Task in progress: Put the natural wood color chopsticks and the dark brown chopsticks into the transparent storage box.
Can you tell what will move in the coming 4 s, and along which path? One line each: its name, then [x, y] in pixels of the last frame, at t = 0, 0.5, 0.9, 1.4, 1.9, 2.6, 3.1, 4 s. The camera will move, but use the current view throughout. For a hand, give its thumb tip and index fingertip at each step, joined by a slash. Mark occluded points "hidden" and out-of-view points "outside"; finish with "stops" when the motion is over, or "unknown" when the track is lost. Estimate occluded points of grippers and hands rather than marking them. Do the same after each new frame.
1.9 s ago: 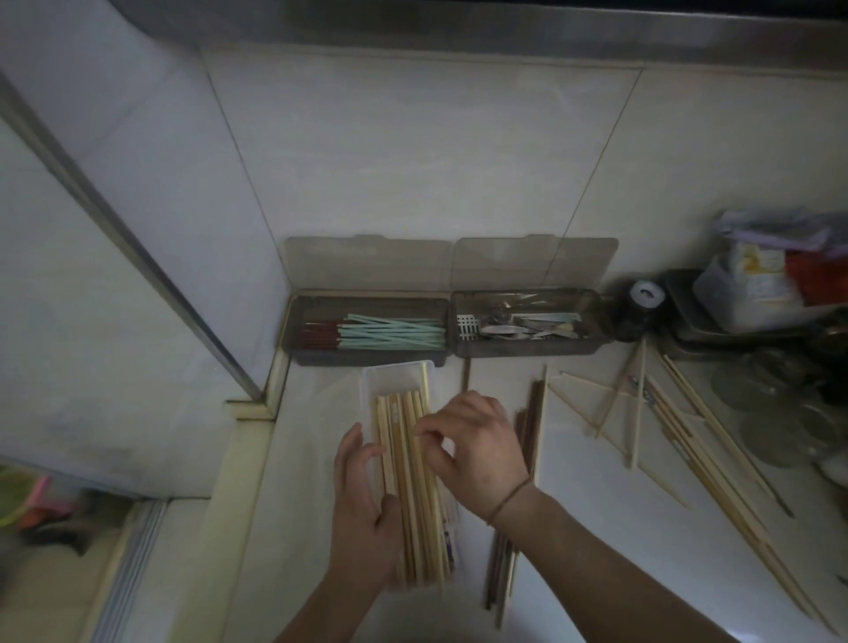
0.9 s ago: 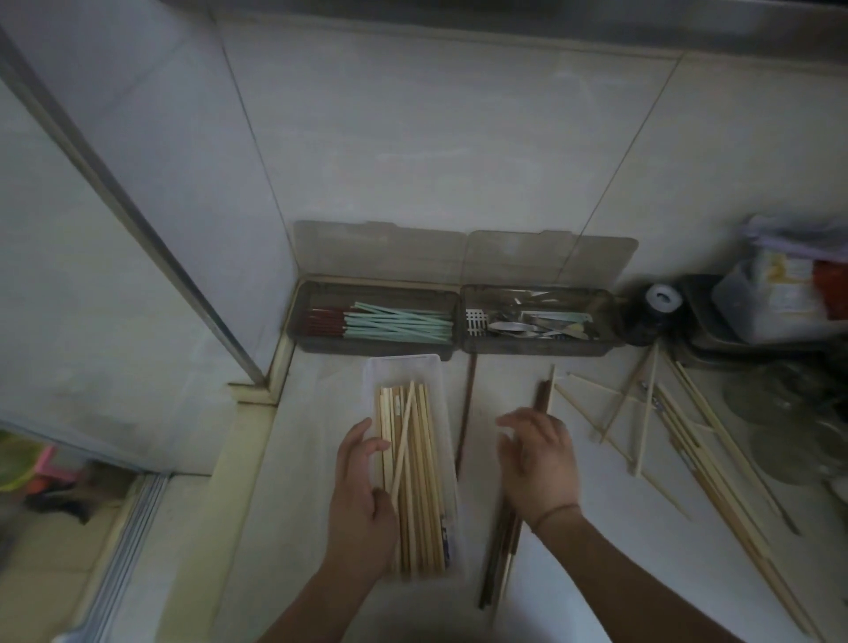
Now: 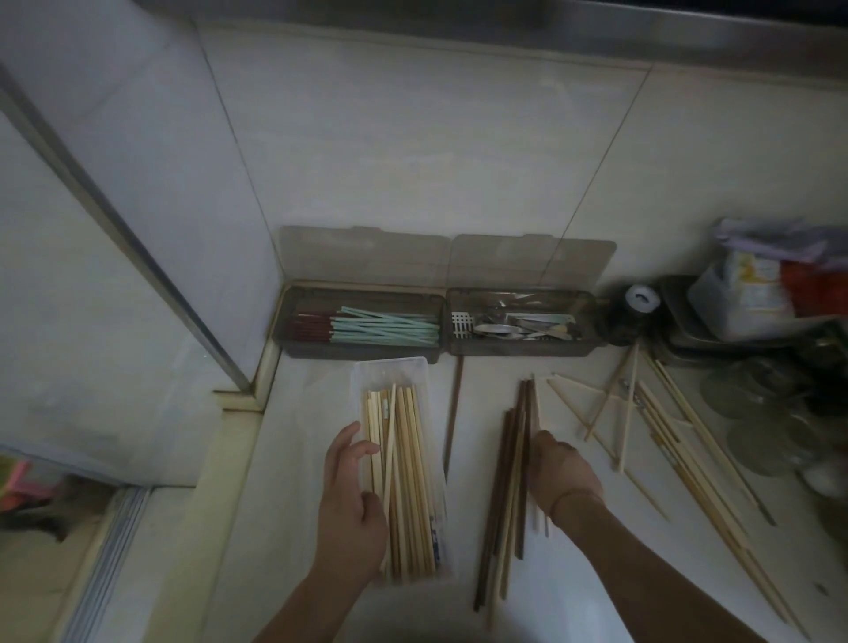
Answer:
transparent storage box: [400, 471] [396, 473] [396, 472] [399, 471] [399, 470] [400, 472] [399, 472] [420, 480]
pale wood chopstick: [541, 448] [401, 427] hidden hidden hidden hidden hidden hidden
tan wood chopstick: [509, 524] [509, 524] [509, 524] [527, 507] [548, 493] [441, 483] hidden hidden
natural wood chopstick: hidden hidden hidden [513, 528] [513, 528] [513, 528] [513, 528] [444, 433]
dark brown chopstick: hidden hidden hidden [529, 447] [548, 466] [554, 473] stops
right hand: [533, 457]/[534, 449] [424, 474]/[413, 472] [413, 508]/[405, 481] [521, 478]/[524, 482] [547, 475]/[552, 477] [444, 431]/[431, 430] [453, 475]/[443, 461] [437, 461]/[426, 461]

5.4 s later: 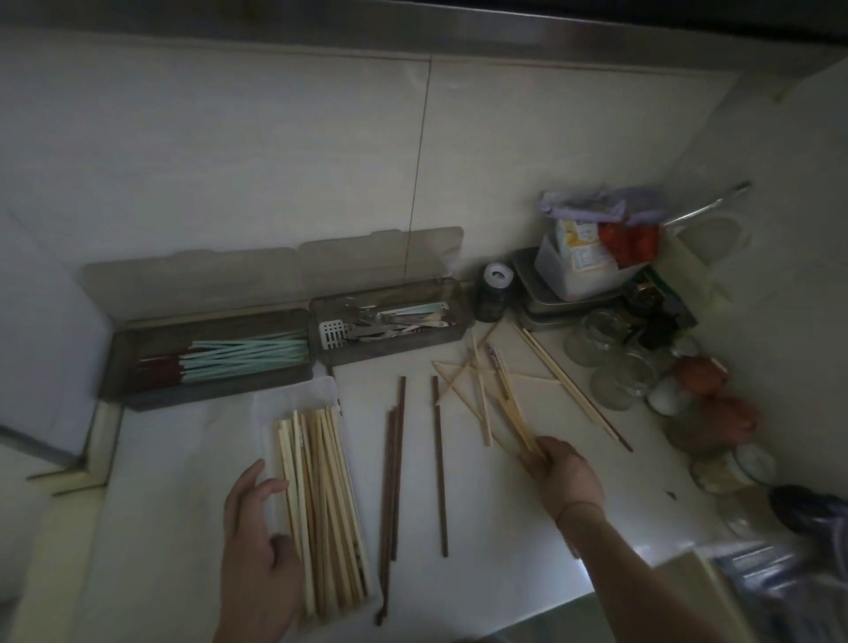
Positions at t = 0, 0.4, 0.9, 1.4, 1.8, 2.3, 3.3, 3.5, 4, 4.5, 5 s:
pair of natural wood chopsticks: [530, 444] [530, 424] [427, 447] [342, 533] [335, 444] [317, 513] hidden hidden hidden hidden hidden
natural wood chopstick: [566, 383] [566, 383] [566, 383] [566, 383] [566, 383] [566, 383] [549, 398] [555, 412] [300, 504] [287, 504] [287, 504]
right hand: [531, 457]/[529, 445] [528, 422]/[526, 439] [427, 450]/[448, 476] [313, 530]/[338, 525] [350, 414]/[340, 407] [326, 522]/[325, 497] [574, 437]/[582, 437] [566, 451]/[570, 457] [368, 546]/[383, 560] [476, 433]/[474, 428] [566, 436]/[566, 435]

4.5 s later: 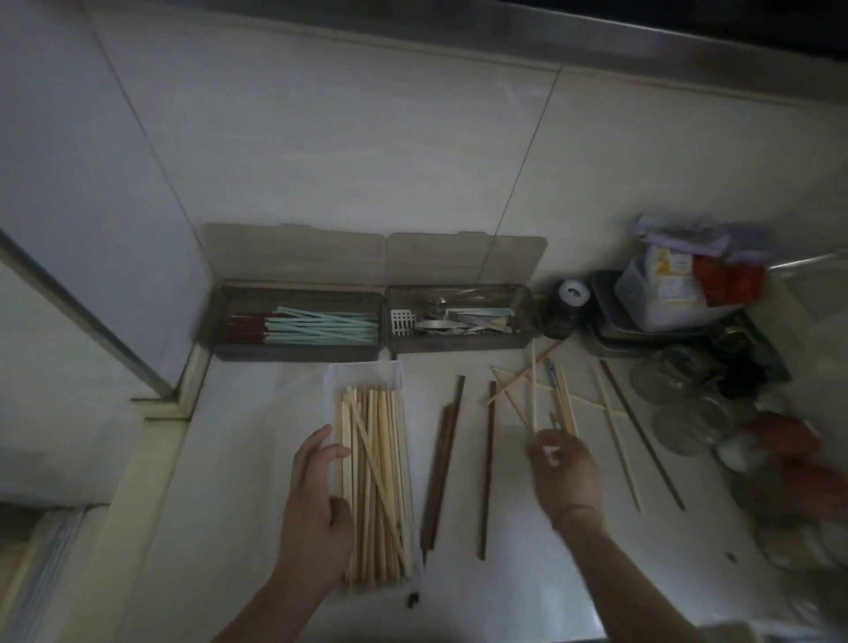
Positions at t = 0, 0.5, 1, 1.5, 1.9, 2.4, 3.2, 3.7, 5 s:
pale wood chopstick: [617, 437] [614, 437] [443, 425] [362, 472] [361, 483] [363, 491] hidden hidden hidden
wood chopstick with purple patterned end: [562, 404] [562, 404] [562, 404] [562, 404] [562, 404] [567, 428] [492, 366] [379, 427] hidden
right hand: [531, 446]/[530, 440] [622, 469]/[621, 469] [439, 477]/[420, 474] [378, 548]/[390, 534] [375, 545]/[370, 524] [569, 459]/[578, 471] [476, 401]/[463, 411] [388, 390]/[373, 371] [580, 484]/[587, 490]

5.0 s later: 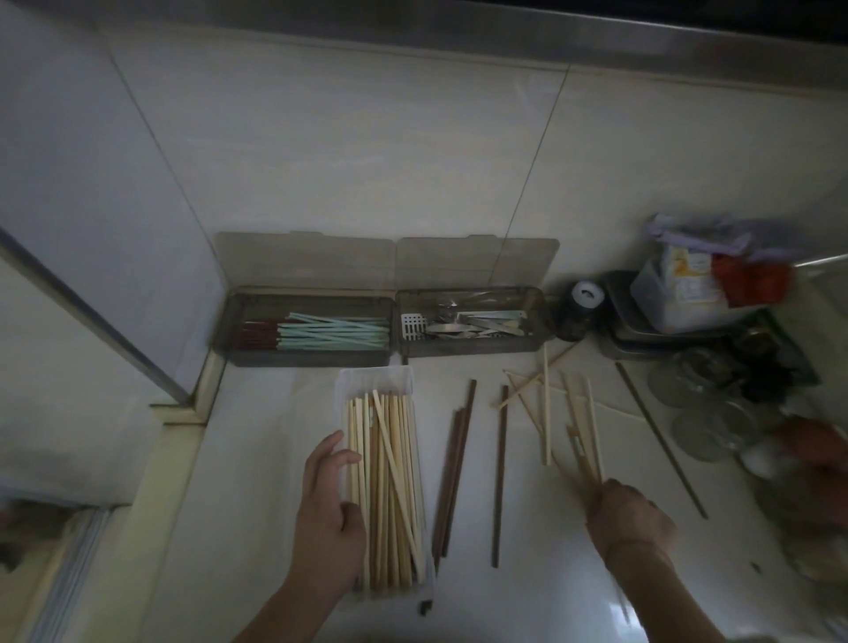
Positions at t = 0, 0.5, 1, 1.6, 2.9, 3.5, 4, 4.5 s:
tan chopstick with white patterned end: [596, 504] [429, 427] [369, 495] hidden hidden hidden hidden hidden
natural wood chopstick: [580, 431] [580, 431] [580, 431] [578, 442] [403, 481] hidden hidden hidden
tan wood chopstick: [551, 448] [551, 448] [551, 448] [551, 448] [551, 448] [551, 448] [538, 505] [455, 454]
right hand: [596, 491]/[603, 497] [453, 395]/[442, 400] [387, 517]/[394, 498] [580, 455]/[591, 460] [423, 452]/[430, 401] [516, 434]/[516, 421] [537, 527]/[526, 489] [466, 429]/[457, 438]

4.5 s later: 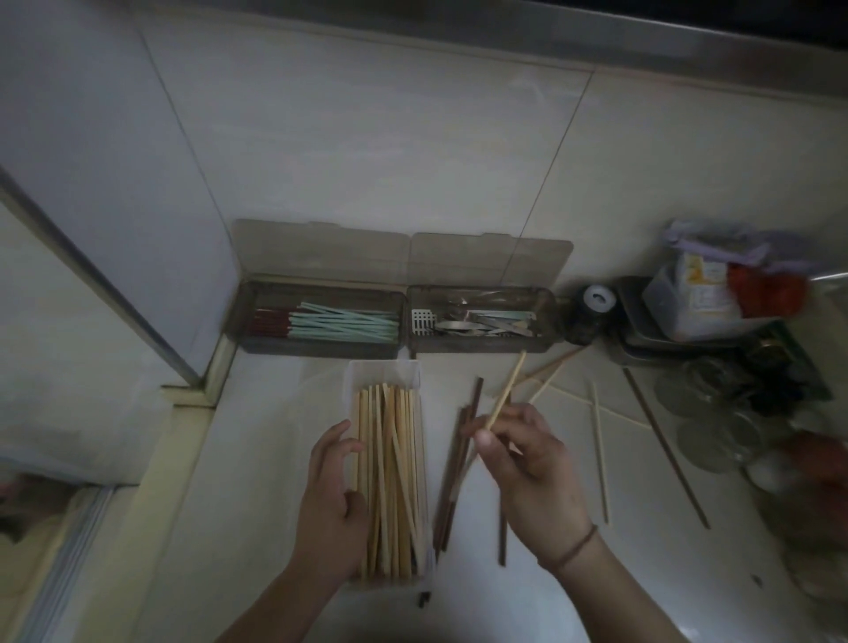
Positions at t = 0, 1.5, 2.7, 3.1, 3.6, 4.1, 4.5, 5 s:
pale wood chopstick: [542, 388] [524, 436] hidden hidden hidden hidden hidden hidden
pale wood chopstick: [600, 452] [600, 452] [599, 441] [575, 451] [393, 478] hidden hidden hidden
pale wood chopstick: [586, 402] [586, 402] [586, 402] [586, 402] [586, 402] [586, 402] [572, 409] [570, 472]
right hand: [475, 423]/[466, 431] [514, 434]/[512, 440] [593, 457]/[602, 443] [570, 459]/[559, 450] [405, 542]/[403, 516] [468, 427]/[463, 403] [585, 428]/[588, 415] [590, 493]/[587, 485]

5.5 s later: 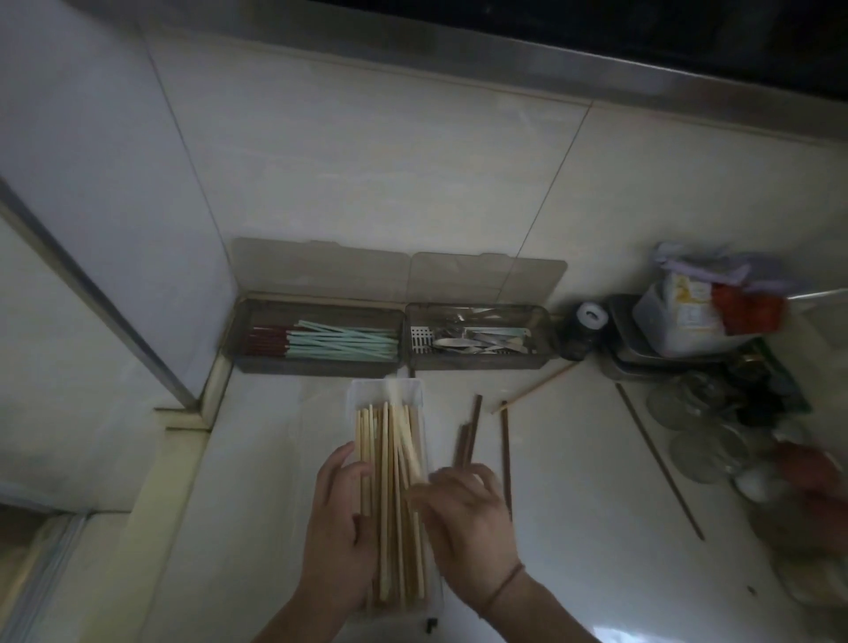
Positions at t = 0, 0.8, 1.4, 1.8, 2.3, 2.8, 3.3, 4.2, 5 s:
transparent storage box: [390, 496] [392, 493] [395, 494] [387, 503] [344, 516] [344, 516] [343, 514] [354, 509] [354, 509]
tan wood chopstick: [534, 388] [534, 388] [532, 389] [523, 409] [315, 468] hidden hidden hidden hidden
dark brown chopstick: hidden hidden hidden hidden [409, 446] [400, 459] [393, 466] [287, 538] [287, 538]
dark brown chopstick: [506, 471] [506, 471] [506, 471] [506, 471] [506, 471] [506, 471] [506, 471] [506, 472] [362, 478]
left hand: [354, 529]/[375, 470] [355, 526]/[374, 467] [355, 527]/[377, 463] [343, 546]/[369, 459] [291, 556]/[295, 464] [338, 529]/[333, 486] [337, 540]/[315, 468] [325, 527]/[323, 473] [324, 528]/[324, 474]
right hand: [425, 502]/[408, 496] [485, 433]/[482, 434] [535, 430]/[521, 394] [535, 441]/[523, 410] [330, 492]/[309, 458] [412, 451]/[409, 441] [414, 461]/[409, 457] [489, 475]/[499, 453] [354, 507]/[353, 508]

